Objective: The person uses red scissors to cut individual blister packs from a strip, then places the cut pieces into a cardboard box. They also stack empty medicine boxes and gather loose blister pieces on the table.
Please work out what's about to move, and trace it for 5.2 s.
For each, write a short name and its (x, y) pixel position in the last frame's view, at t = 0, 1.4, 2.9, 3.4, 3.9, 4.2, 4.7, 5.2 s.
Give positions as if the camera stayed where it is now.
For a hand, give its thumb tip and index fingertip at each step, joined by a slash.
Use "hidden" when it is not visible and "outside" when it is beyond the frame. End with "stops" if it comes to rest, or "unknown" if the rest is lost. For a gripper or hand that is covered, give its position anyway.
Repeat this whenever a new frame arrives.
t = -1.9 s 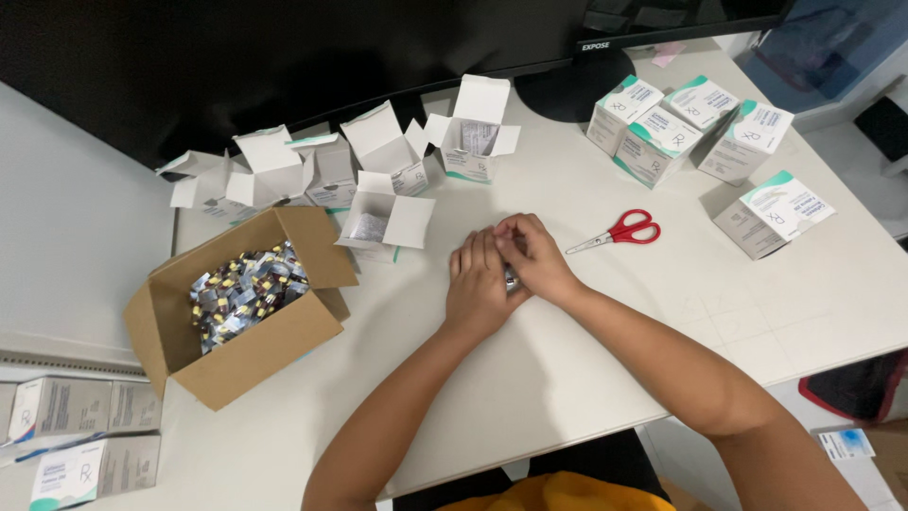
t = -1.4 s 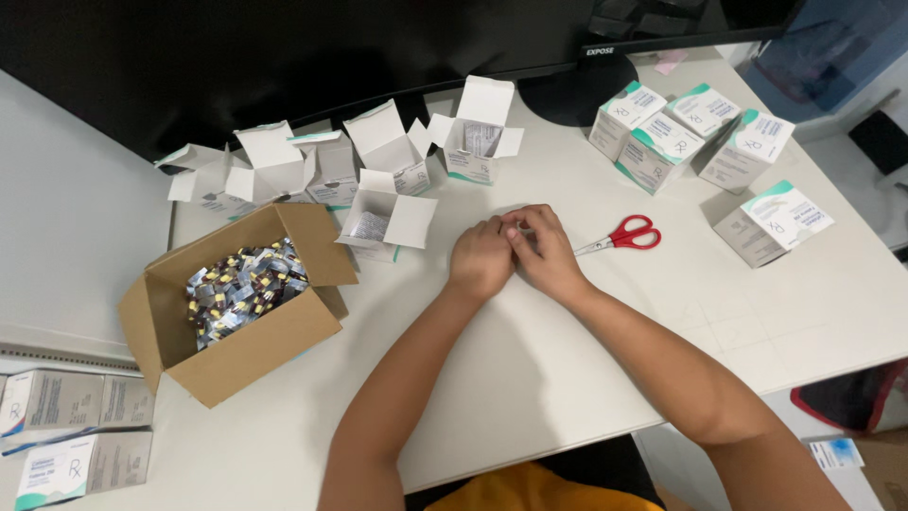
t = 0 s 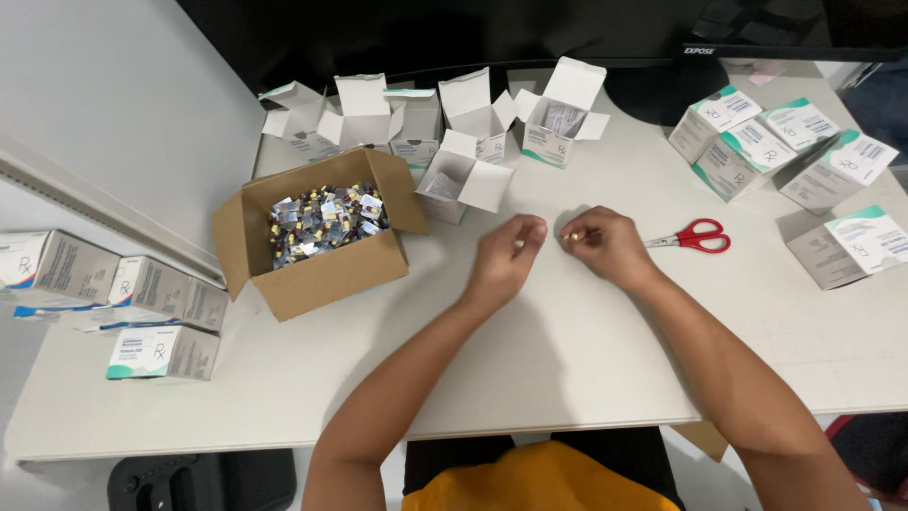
white and green medicine box: (848, 247) (872, 236) (882, 179) outside outside stops
white and green medicine box: (840, 172) (840, 172) (840, 172) (840, 172) (840, 172) (851, 155) (804, 180) (836, 163)
white and green medicine box: (743, 160) (743, 160) (743, 160) (775, 146) (790, 132) (786, 125) (821, 101) (821, 101)
left hand: (544, 228)/(544, 227) (760, 252)/(768, 212) (781, 214)/(788, 174) (795, 168)/(802, 145) (811, 210)/(835, 147) (796, 200)/(832, 144) (838, 189)/(824, 92) (799, 162)/(783, 95)
right hand: (565, 240)/(561, 231) (833, 266)/outside (826, 219)/(837, 206) (845, 207)/(860, 189) (906, 135)/outside (868, 123)/outside (832, 188)/(874, 112) (884, 166)/outside

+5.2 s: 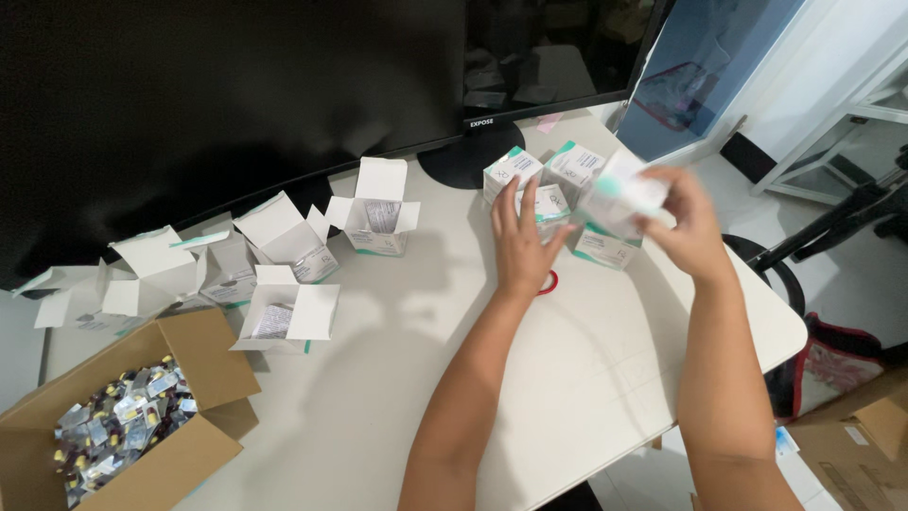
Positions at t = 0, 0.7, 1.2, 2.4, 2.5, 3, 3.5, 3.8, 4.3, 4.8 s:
white and green medicine box: (606, 248) (606, 248) (606, 248) (661, 221) (659, 219) (653, 221) (649, 222) (652, 226) (513, 401) outside
white and green medicine box: (621, 197) (617, 187) (618, 183) (621, 184) (619, 185) (621, 185) (622, 184) (624, 185) (528, 280) outside
white and green medicine box: (549, 210) (542, 216) (582, 219) (582, 219) (582, 219) (582, 219) (582, 219) (587, 241) (425, 507) outside
white and green medicine box: (511, 173) (511, 173) (523, 167) (503, 166) (503, 164) (505, 205) (538, 200) (544, 208) (406, 382) outside
left hand: (575, 229)/(536, 180) (554, 233)/(537, 200) (545, 172)/(524, 146) (553, 167)/(500, 128) (540, 153)/(485, 119) (540, 189)/(512, 171) (566, 218)/(534, 179) (574, 248)/(545, 193) (424, 474)/(361, 427) outside
right hand: (635, 221)/(643, 175) (612, 231)/(626, 160) (628, 216)/(648, 131) (615, 218)/(666, 137) (614, 216)/(664, 136) (613, 217)/(664, 137) (611, 218)/(663, 137) (613, 222)/(662, 140) (530, 358)/(533, 279) outside

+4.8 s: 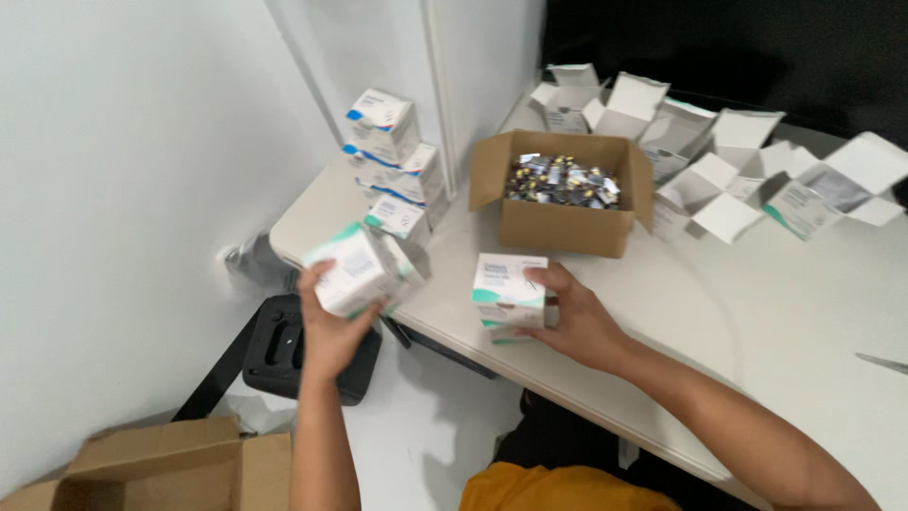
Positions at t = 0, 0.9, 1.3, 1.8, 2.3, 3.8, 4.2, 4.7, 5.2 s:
white and green medicine box: (509, 329) (452, 287) (456, 287) (456, 288) (443, 260) (448, 227) (449, 223) (457, 226) (457, 226)
white and green medicine box: (511, 290) (461, 249) (465, 248) (463, 248) (449, 220) (444, 182) (438, 179) (445, 181) (445, 181)
white and green medicine box: (397, 273) (344, 216) stops
white and green medicine box: (352, 270) (310, 181) (302, 173) (324, 178) (341, 174) stops
left hand: (381, 302)/(330, 260) (322, 210)/(297, 138) (295, 163)/(286, 130) (287, 131)/(312, 151) (284, 139)/(311, 131) (416, 233)/(366, 206) (424, 235)/(377, 207) (696, 270)/(685, 210) outside
right hand: (522, 329)/(529, 273) (442, 280)/(458, 222) (451, 278)/(465, 218) (451, 276)/(462, 217) (427, 250)/(454, 191) (424, 208)/(444, 153) (429, 219)/(457, 143) (663, 252)/(681, 199) outside

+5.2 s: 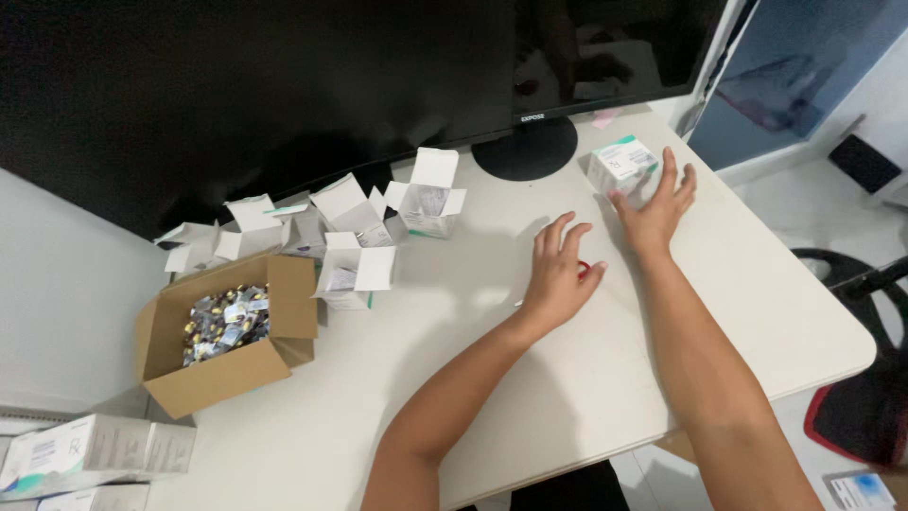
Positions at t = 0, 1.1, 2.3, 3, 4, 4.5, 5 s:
white and green medicine box: (623, 168) (101, 487) outside stops
brown cardboard box of blister pieces: (230, 329) (230, 329) (230, 329) (229, 327) (416, 287) (431, 278) (420, 283)
red-handled scissors: (579, 271) (579, 271) (579, 271) (579, 271) (579, 271) (569, 264) (567, 253)
open white medicine carton: (350, 275) (350, 275) (350, 275) (350, 275) (545, 192) stops
left hand: (604, 266)/(588, 223) outside outside (265, 354)/(241, 339) (444, 335)/(435, 314) (422, 329)/(409, 314) (417, 347)/(421, 332)
right hand: (606, 180)/(674, 123) outside/(209, 499) outside/(164, 510) (371, 306)/(366, 297) (530, 217)/(530, 187) (549, 267)/(543, 260) (433, 299)/(429, 279)

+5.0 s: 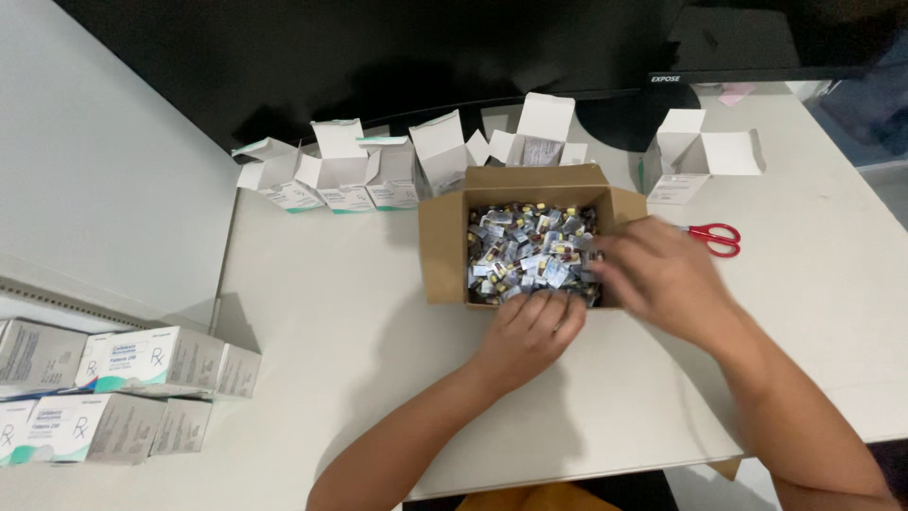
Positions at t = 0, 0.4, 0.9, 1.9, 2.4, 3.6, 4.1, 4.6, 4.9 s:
brown cardboard box of blister pieces: (532, 244) (536, 260) (540, 250) (429, 248) (396, 239) (404, 251) (419, 256) (426, 264) (424, 261)
handful of cut blister pieces: hidden hidden (532, 258) (465, 221) (507, 315) (497, 341) stops
handful of cut blister pieces: hidden hidden hidden hidden hidden hidden hidden (412, 277) (418, 248)
left hand: (561, 317)/(571, 302) (577, 357)/(596, 332) (534, 312)/(503, 271) (420, 300)/(388, 283) (392, 285)/(359, 270) (431, 315)/(415, 316) (440, 314)/(416, 307) (438, 318)/(415, 310) (428, 314)/(406, 306)
right hand: (599, 267)/(598, 243) (523, 328)/(479, 261) (540, 281)/(513, 252) (451, 236)/(441, 213) (506, 331)/(489, 309) (424, 315)/(372, 271) (391, 285)/(392, 256) (436, 303)/(392, 271) (429, 275)/(400, 255)

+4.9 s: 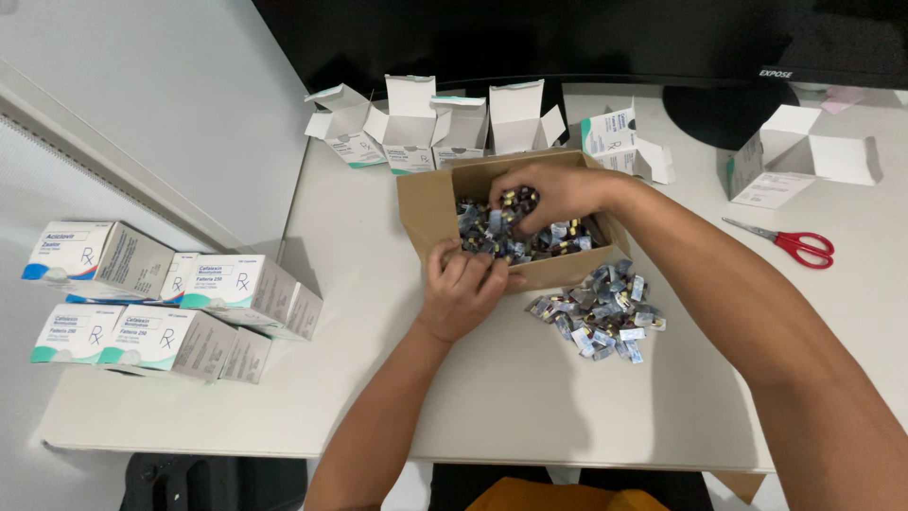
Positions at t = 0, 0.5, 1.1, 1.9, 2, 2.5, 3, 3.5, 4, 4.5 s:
brown cardboard box of blister pieces: (514, 223) (504, 225) (469, 217) (453, 209) (453, 209) (453, 209) (453, 209) (451, 190) (386, 169) (388, 179)
handful of cut blister pieces: (600, 311) (600, 311) (600, 311) (628, 307) (642, 302) (686, 270) (653, 260) (665, 228) (663, 236) (663, 236)
handful of cut blister pieces: (515, 207) (517, 160) (638, 213) (631, 268) (638, 265) hidden hidden hidden hidden hidden
left hand: (521, 274)/(501, 262) (508, 272)/(484, 267) (456, 260)/(425, 252) (620, 369)/(581, 264) (633, 347)/(590, 249) (687, 283)/(649, 206) (594, 297)/(592, 268) (595, 272)/(570, 213) (537, 226)/(487, 188) (599, 296)/(611, 266)
right hand: (523, 236)/(494, 212) (507, 194)/(496, 169) (613, 242)/(606, 219) (629, 295)/(608, 261) (639, 284)/(619, 254) (683, 231)/(677, 219) (661, 232)/(655, 229) (642, 286)/(623, 269) (633, 305)/(616, 294) (645, 286)/(633, 271)

